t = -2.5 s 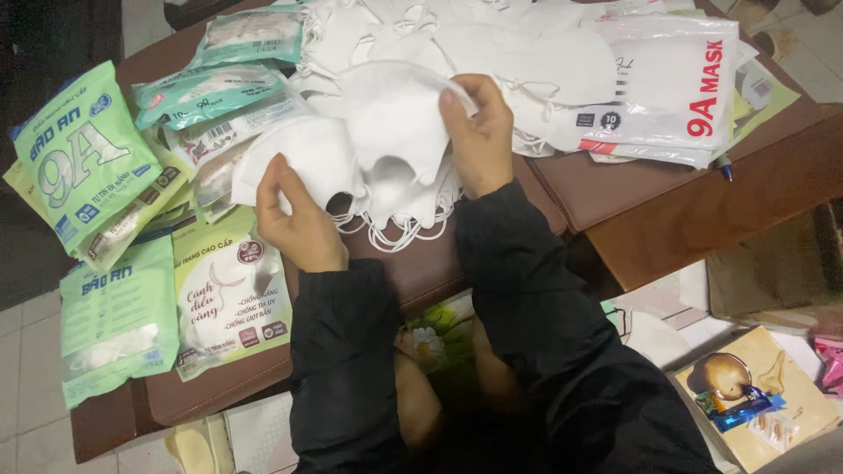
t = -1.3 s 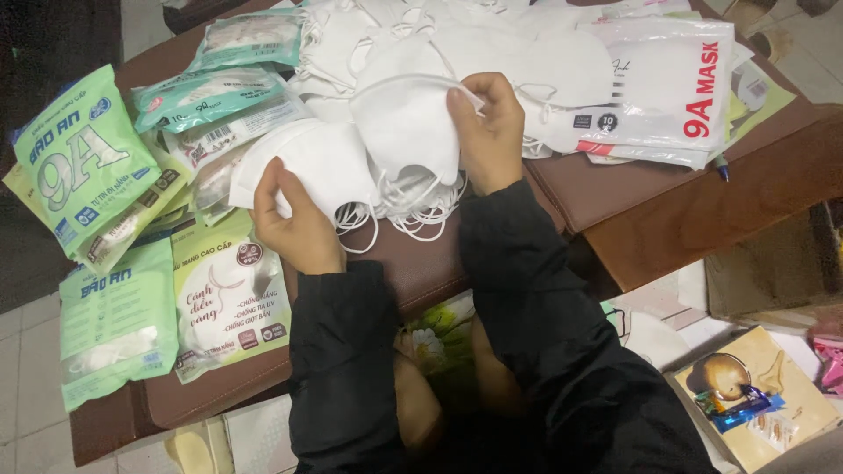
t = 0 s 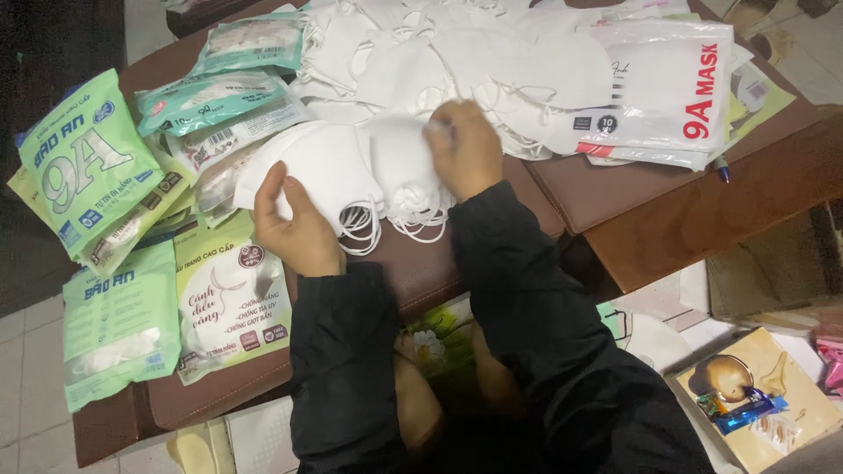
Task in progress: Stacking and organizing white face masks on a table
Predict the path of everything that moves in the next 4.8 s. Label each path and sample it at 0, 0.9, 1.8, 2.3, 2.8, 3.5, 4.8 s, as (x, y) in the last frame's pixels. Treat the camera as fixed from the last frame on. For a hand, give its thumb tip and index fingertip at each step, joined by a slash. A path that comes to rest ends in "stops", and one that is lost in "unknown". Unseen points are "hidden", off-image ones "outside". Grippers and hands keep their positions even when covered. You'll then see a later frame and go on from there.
stack of white masks: (308, 171) (329, 176) (322, 172) (325, 177) (316, 173) (304, 171) (305, 175)
white face mask: (398, 147) (336, 167) (329, 165) hidden hidden hidden hidden
white face mask: hidden hidden (400, 112) (348, 150) (322, 159) (308, 164) hidden
white face mask: hidden hidden hidden hidden (406, 147) (389, 118) (313, 164)
left hand: (291, 180)/(280, 167) (310, 178)/(280, 157) (299, 180)/(290, 164) (317, 167)/(298, 165) (302, 182)/(286, 166) (285, 172)/(284, 164) (289, 185)/(281, 174)
right hand: (429, 130)/(433, 122) (406, 153)/(425, 112) (431, 104)/(437, 100) (396, 131)/(404, 128) (416, 157)/(437, 120) (439, 98)/(442, 92) (405, 165)/(410, 141)

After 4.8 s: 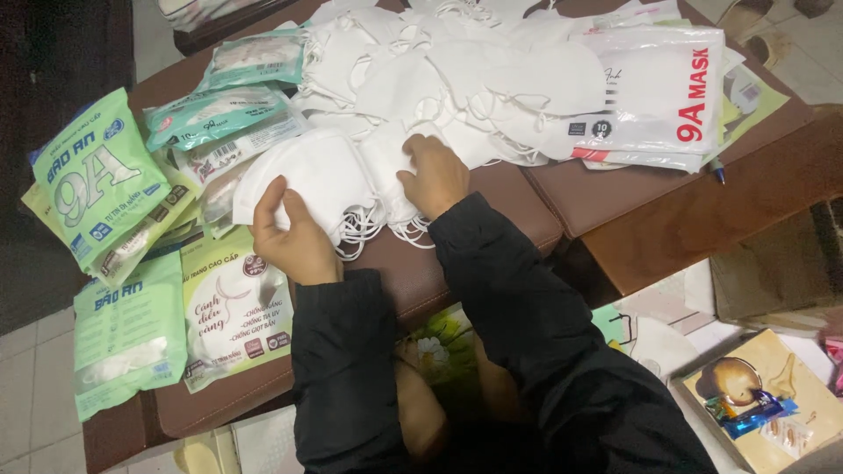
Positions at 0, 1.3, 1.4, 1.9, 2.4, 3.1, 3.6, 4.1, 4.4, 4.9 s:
stack of white masks: (306, 184) (323, 189) (316, 187) (314, 188) (311, 185) (355, 179) (358, 184) (361, 177) stops
bunch of white masks: (395, 178) (395, 178) (395, 178) (383, 181) (395, 139) (469, 108) (611, 125) stops
white face mask: (393, 155) (339, 172) (327, 176) (321, 176) (315, 174) (358, 168) (356, 174) hidden hidden hidden
white face mask: hidden hidden hidden hidden hidden (455, 98) (413, 89) (357, 153) (350, 161) (359, 165)
left hand: (290, 195)/(282, 184) (315, 178)/(305, 175) (298, 180)/(289, 175) (296, 182)/(286, 174) (290, 190)/(283, 185) (328, 171)/(334, 169) (336, 165)/(329, 164) (311, 174)/(324, 152) (334, 176)/(319, 164) (330, 181)/(329, 161)
right hand: (403, 173)/(408, 150) (389, 150)/(391, 141) (417, 143)/(428, 129) (396, 190)/(431, 123) (443, 132)/(474, 80) (479, 100)/(497, 72) (429, 100)/(437, 80) (382, 158)/(381, 137) (371, 169)/(372, 145) (457, 130)/(490, 83)

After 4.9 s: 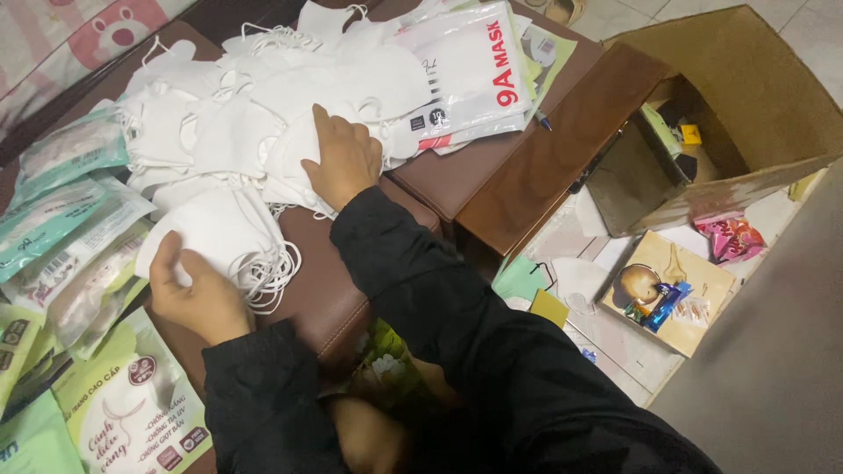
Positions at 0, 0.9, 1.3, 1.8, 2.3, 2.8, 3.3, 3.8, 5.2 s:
white face mask: (298, 155) (302, 146) (251, 179) (207, 238) (206, 236) (210, 234) hidden hidden hidden
white face mask: hidden hidden hidden (308, 148) (308, 148) (294, 151) (236, 221) (232, 232) (233, 230)
left hand: (182, 258)/(174, 238) (188, 256)/(182, 237) (153, 247)/(181, 235) (188, 256)/(119, 253) (187, 255)/(182, 239) (193, 253)/(185, 240) (198, 233)/(197, 229) (196, 251)/(178, 238) (194, 254)/(184, 241)
right hand: (305, 160)/(317, 107) (318, 115)/(319, 108) (275, 140)/(273, 138) (240, 192)/(242, 192) (323, 153)/(341, 94) (313, 136)/(307, 122) (242, 194)/(245, 187) (299, 148)/(304, 128) (328, 156)/(352, 97)

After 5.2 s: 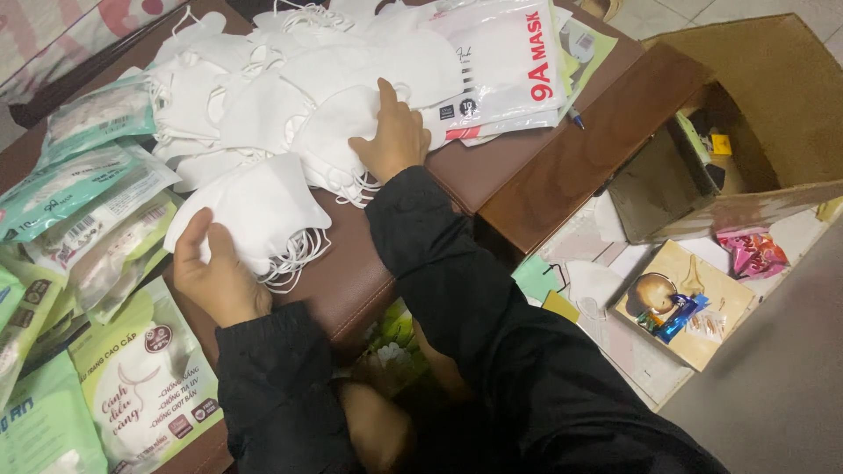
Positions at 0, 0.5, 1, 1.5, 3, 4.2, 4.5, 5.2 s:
white face mask: (332, 132) (318, 131) (273, 158) (241, 195) (248, 201) hidden hidden hidden
white face mask: hidden hidden hidden (339, 131) (320, 139) (235, 205) (234, 206) hidden
white face mask: hidden hidden hidden hidden hidden (326, 149) (326, 149) (270, 174)
left hand: (216, 228)/(207, 214) (215, 230)/(205, 216) (210, 226)/(199, 213) (209, 224)/(199, 214) (234, 226)/(226, 213) (225, 222)/(209, 208) (212, 230)/(171, 217) (183, 211)/(217, 205)
right hand: (354, 139)/(383, 80) (345, 131)/(349, 119) (286, 155)/(301, 114) (255, 200)/(266, 141) (345, 139)/(349, 122) (348, 129)/(359, 93) (356, 133)/(381, 80) (304, 133)/(306, 121)

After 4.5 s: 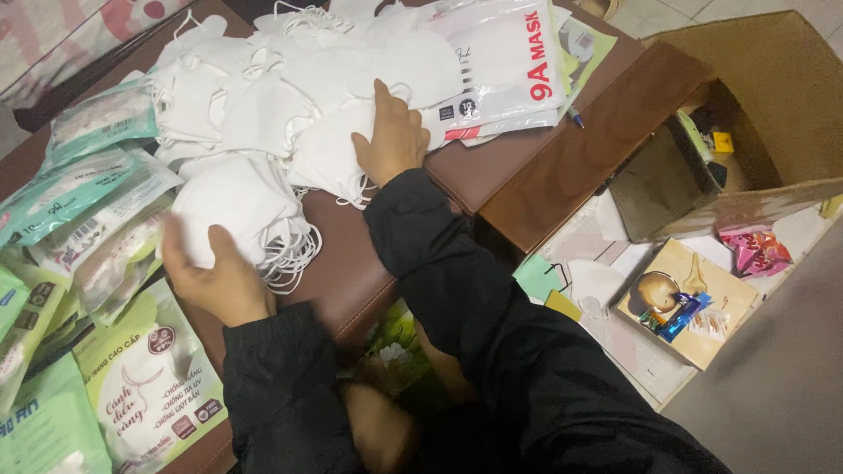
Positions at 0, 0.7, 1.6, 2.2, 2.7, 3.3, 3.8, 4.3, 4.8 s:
white face mask: (327, 150) (270, 176) (244, 213) (238, 216) hidden hidden hidden hidden hidden
white face mask: hidden hidden (324, 152) (302, 136) (236, 212) (231, 208) (237, 208) (235, 209) hidden
white face mask: hidden hidden hidden hidden (322, 161) (322, 161) (322, 161) (322, 160) (267, 180)
left hand: (213, 232)/(171, 219) (183, 214)/(217, 207) (216, 219)/(219, 212) (211, 222)/(206, 219) (210, 212)/(206, 213) (198, 225)/(187, 212) (222, 229)/(209, 215) (221, 230)/(213, 217) (198, 211)/(219, 206)
right hand: (356, 134)/(379, 81) (304, 134)/(305, 123) (347, 131)/(362, 87) (345, 102)/(344, 92) (271, 172)/(271, 158) (344, 150)/(364, 90) (348, 151)/(361, 111) (347, 125)/(349, 119) (298, 138)/(304, 128)

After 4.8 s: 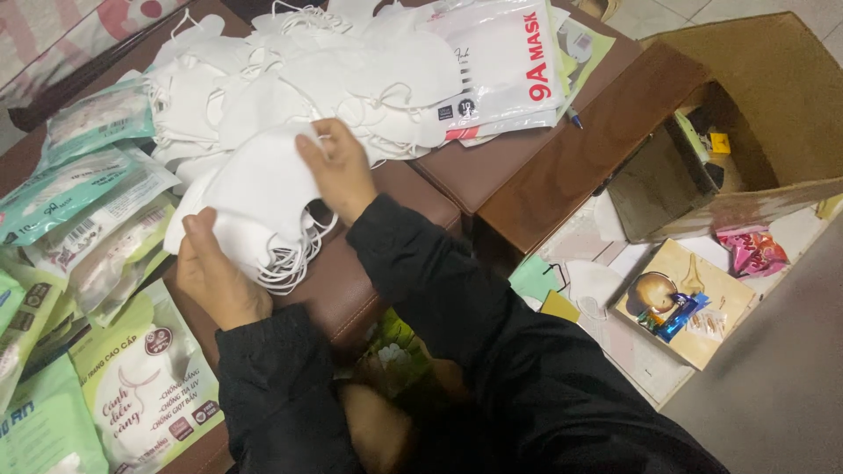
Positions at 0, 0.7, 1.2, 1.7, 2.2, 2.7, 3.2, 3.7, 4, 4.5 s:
stack of white masks: (240, 234) (172, 235) (166, 236) (200, 230) (242, 216) (256, 213) (253, 214) (239, 226) stops
bunch of white masks: hidden (255, 209) (245, 206) (304, 136) (314, 133) stops
white face mask: (263, 182) (162, 228) (156, 229) (183, 224) (233, 210) (252, 209) (246, 210) hidden hidden hidden
white face mask: hidden hidden hidden hidden (316, 127) (319, 132) (309, 120) (227, 203) (229, 209) (232, 208)
left hand: (194, 212)/(216, 206) (130, 261)/(123, 249) (123, 265)/(114, 256) (156, 246)/(150, 235) (212, 218)/(212, 210) (222, 216)/(216, 215) (215, 214)/(209, 209) (170, 211)/(191, 189) (210, 214)/(199, 208) (208, 231)/(179, 216)
right hand: (295, 138)/(302, 128) (240, 221)/(273, 182) (253, 241)/(256, 166) (331, 134)/(360, 78) (349, 113)/(357, 89) (347, 137)/(367, 104) (338, 108)/(346, 101) (267, 174)/(270, 173) (269, 175)/(275, 164) (346, 138)/(366, 87)

